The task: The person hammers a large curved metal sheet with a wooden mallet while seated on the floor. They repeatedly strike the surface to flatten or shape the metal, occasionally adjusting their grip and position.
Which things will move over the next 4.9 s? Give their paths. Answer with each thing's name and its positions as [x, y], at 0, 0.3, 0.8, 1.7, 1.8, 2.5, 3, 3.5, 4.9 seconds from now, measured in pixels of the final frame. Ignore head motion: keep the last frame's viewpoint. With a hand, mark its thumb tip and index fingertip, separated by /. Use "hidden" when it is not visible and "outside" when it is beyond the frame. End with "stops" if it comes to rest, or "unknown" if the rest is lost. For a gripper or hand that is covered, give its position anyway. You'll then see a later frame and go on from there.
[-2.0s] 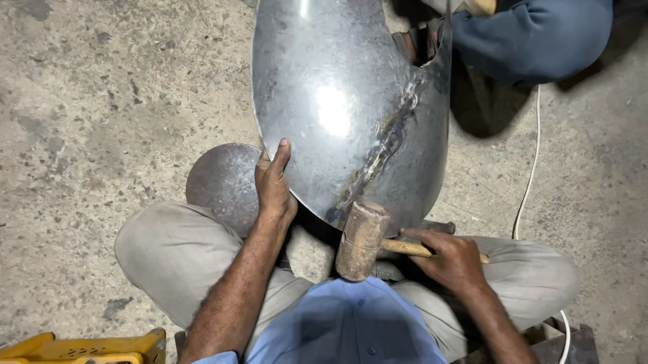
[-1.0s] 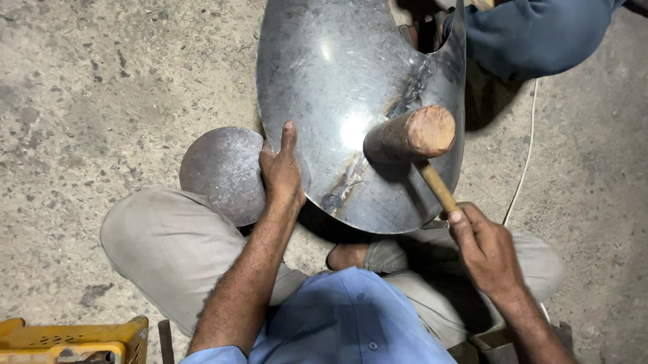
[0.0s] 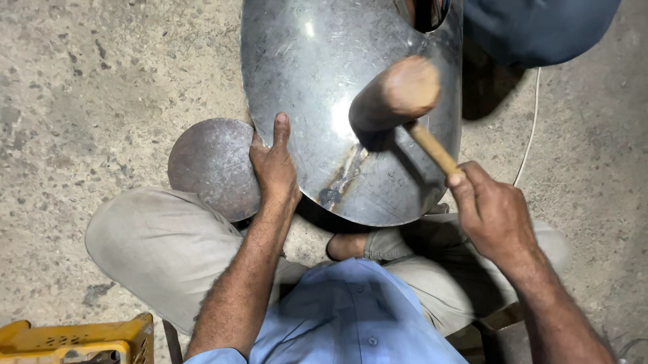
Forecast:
large curved welded metal sheet: [349, 99] [345, 100] [347, 96] [344, 86] [344, 93] [352, 72] [357, 73] [349, 113] [355, 93]
wooden mallet: [403, 113] [395, 115] [446, 79] [455, 39] [488, 56] [439, 81] [475, 87] [531, 143] [415, 154]
left hand: [284, 117]/[257, 123] [283, 116]/[268, 114] [283, 117]/[256, 125] [274, 114]/[265, 112] [275, 116]/[267, 118] [288, 80]/[255, 87] [291, 62]/[275, 75] [287, 110]/[270, 106] [297, 126]/[280, 118]
right hand: [467, 179]/[464, 193] [468, 175]/[464, 192] [472, 164]/[461, 176] [489, 145]/[475, 165] [494, 142]/[478, 157] [467, 146]/[462, 159] [510, 180]/[490, 195] [532, 249]/[503, 253] [431, 236]/[413, 237]

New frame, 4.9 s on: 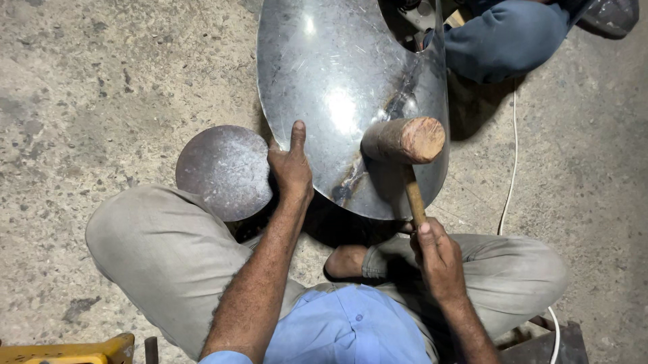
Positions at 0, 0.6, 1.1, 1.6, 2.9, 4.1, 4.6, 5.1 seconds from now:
large curved welded metal sheet: [352, 101] [348, 105] [347, 109] [346, 112] [348, 109] [391, 57] [381, 56] [374, 54]
wooden mallet: [406, 152] [448, 158] [408, 131] [477, 143] [430, 136] [401, 209] stops
left hand: [301, 126]/[286, 125] [302, 124]/[286, 122] [303, 126]/[286, 124] [296, 122]/[270, 125] [287, 121]/[278, 122] [248, 16]/[251, 40] [254, 22]/[256, 45] [250, 21]/[256, 44]
right hand: [424, 225]/[408, 232] [442, 210]/[427, 212] [438, 199]/[431, 221] [463, 191]/[448, 204] [453, 199]/[440, 216] [421, 211]/[411, 170] [325, 147]/[310, 127] [315, 148]/[313, 104]

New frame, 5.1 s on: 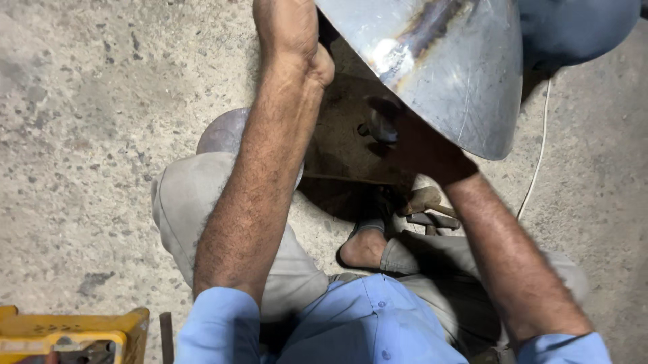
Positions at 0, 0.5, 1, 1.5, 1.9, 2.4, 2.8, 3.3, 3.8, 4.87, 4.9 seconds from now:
large curved welded metal sheet: [435, 45] [454, 61] [424, 91] [426, 91] [442, 76] [427, 81] [404, 71] [396, 77] stops
wooden mallet: [426, 203] [426, 203] [426, 203] [426, 203] [426, 203] [426, 203] [426, 203] [432, 205] [584, 160] [446, 117] [459, 108]
small shiny domed metal stake: [385, 123] [389, 123] [398, 128] [399, 125] [391, 131] [395, 127] hidden hidden hidden hidden hidden
left hand: outside/[297, 23] [316, 42]/[316, 59] [312, 95]/[315, 101] [297, 99]/[302, 106] [295, 67]/[299, 80] [295, 43]/[298, 59] [293, 9]/[299, 29] [338, 77]/[333, 88] [345, 94]/[328, 110] [350, 94]/[332, 100] [350, 94]/[332, 100]
right hand: [358, 149]/[359, 98] [371, 138]/[375, 103] [392, 157]/[381, 104] [369, 149]/[390, 99] [369, 138]/[376, 107] [391, 174]/[415, 129] [378, 164]/[393, 141] [445, 224]/[451, 221] [560, 206]/[555, 205] [510, 169]/[495, 184] [507, 168]/[493, 185]

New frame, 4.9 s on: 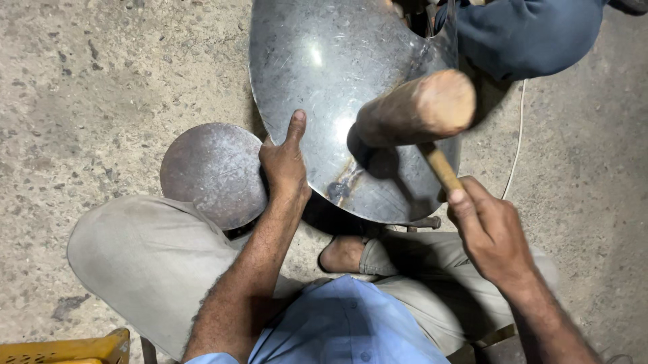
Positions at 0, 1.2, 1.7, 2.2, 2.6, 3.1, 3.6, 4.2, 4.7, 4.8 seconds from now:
large curved welded metal sheet: [352, 101] [351, 102] [382, 115] [353, 120] [364, 88] [358, 81] hidden hidden hidden hidden
wooden mallet: [419, 125] [426, 131] [514, 135] [528, 186] [454, 92] [439, 112] [428, 124] [441, 139] [436, 135] [436, 133]
left hand: [303, 118]/[291, 119] [300, 120]/[301, 109] [304, 92]/[314, 81] [316, 126]/[307, 106] [309, 122]/[311, 115] [293, 128]/[303, 116] unknown
right hand: [459, 197]/[450, 210] [451, 193]/[448, 207] [527, 231]/[494, 234] [495, 287]/[483, 280] [470, 224]/[462, 186] [450, 188]/[443, 174] [440, 186]/[436, 175] stops

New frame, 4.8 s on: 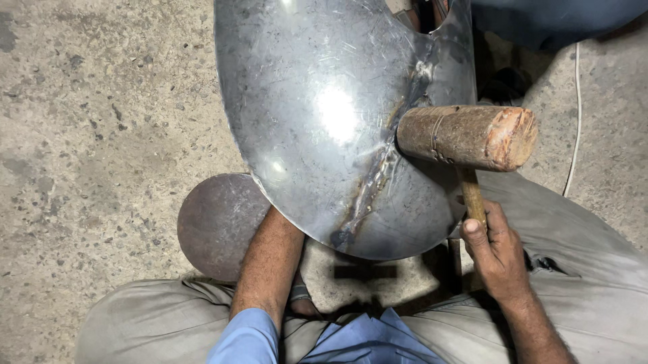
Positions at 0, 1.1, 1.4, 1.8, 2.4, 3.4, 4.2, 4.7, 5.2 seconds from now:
large curved welded metal sheet: hidden hidden hidden hidden [364, 127] [356, 137] [355, 143] [349, 153] [355, 151]
wooden mallet: [466, 151] [468, 149] [469, 147] [466, 142] [439, 166] [430, 148] [535, 157] [426, 127] [414, 168]
right hand: [471, 221]/[467, 204] [471, 221]/[471, 204] [472, 220]/[470, 203] [470, 217]/[468, 201] [495, 248]/[485, 231] [507, 247]/[502, 253] [549, 251]/[526, 246] [498, 224]/[496, 230] [489, 234]/[499, 241]

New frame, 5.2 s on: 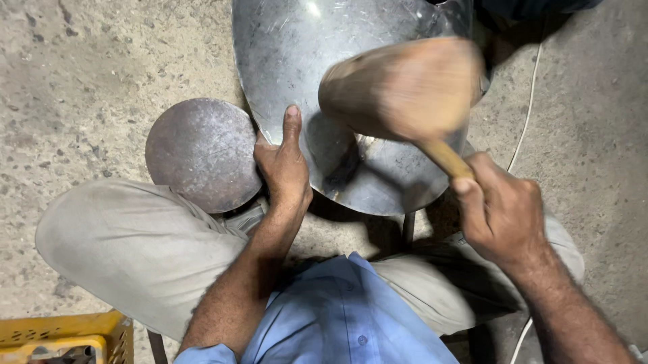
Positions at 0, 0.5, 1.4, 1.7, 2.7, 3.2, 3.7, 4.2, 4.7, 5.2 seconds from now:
large curved welded metal sheet: [350, 89] [353, 86] [353, 82] [358, 76] [360, 73] [360, 69] [353, 69] [353, 64] [363, 54] [370, 40]
wooden mallet: [409, 106] [465, 63] [404, 72] [417, 61] [447, 57] [386, 102] [487, 76] [411, 79] [414, 101] [424, 53]
left hand: [294, 113]/[279, 106] [291, 115]/[277, 110] [301, 114]/[282, 107] [308, 103]/[292, 99] [299, 95]/[301, 109] [304, 82]/[288, 76] [291, 83]/[278, 93] [289, 78]/[283, 88] [302, 66]/[280, 80] [306, 65]/[282, 61]
right hand: [465, 168]/[467, 181] [496, 157]/[480, 172] [472, 153]/[472, 176] [475, 149]/[476, 171] [485, 148]/[476, 166] [457, 166]/[467, 177] [509, 161]/[489, 175] [467, 161]/[469, 182] [463, 158]/[467, 165] [471, 144]/[473, 157]

